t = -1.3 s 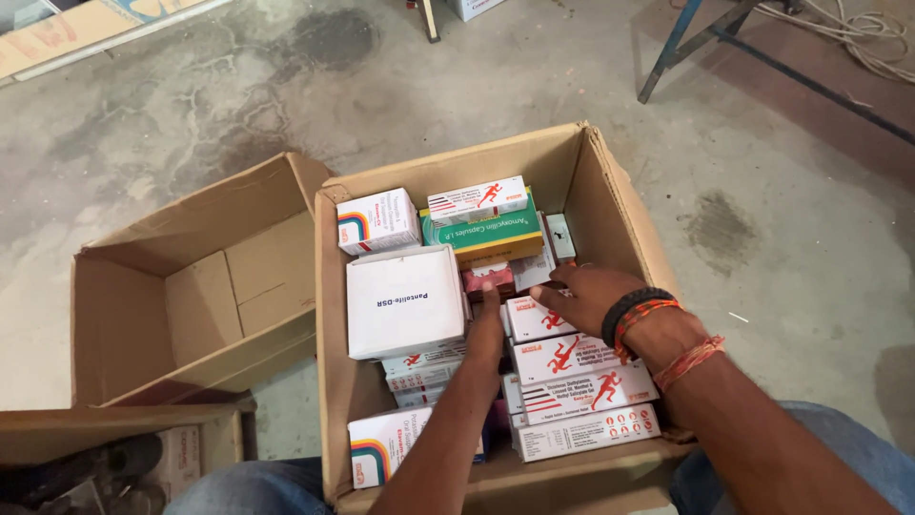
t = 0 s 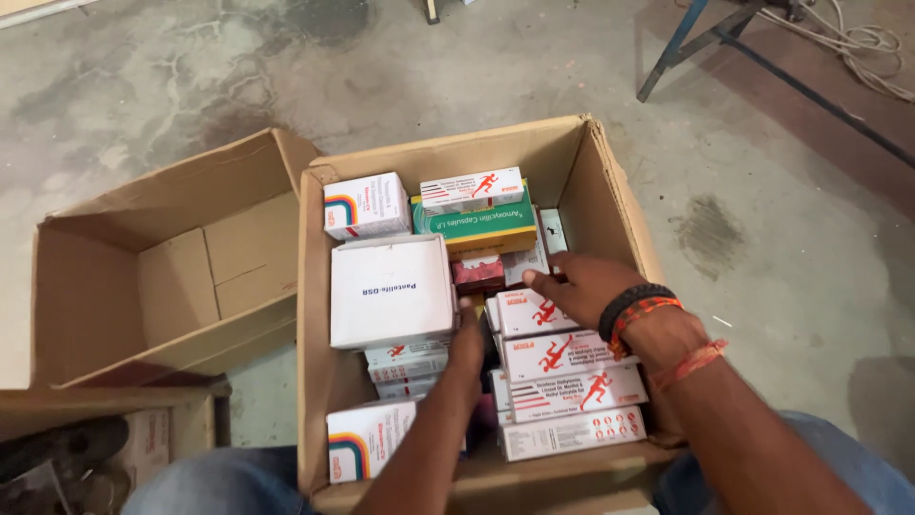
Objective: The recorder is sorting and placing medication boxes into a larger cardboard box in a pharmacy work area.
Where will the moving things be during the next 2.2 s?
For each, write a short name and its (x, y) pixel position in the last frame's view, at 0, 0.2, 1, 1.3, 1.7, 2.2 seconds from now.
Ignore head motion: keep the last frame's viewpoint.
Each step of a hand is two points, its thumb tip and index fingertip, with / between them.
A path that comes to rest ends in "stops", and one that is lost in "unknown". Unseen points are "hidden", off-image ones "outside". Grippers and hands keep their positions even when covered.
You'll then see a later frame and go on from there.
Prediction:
left hand: (465, 301)/(481, 316) (494, 314)/(484, 319) outside unknown
right hand: (528, 277)/(551, 280) (525, 268)/(542, 256) outside outside unknown

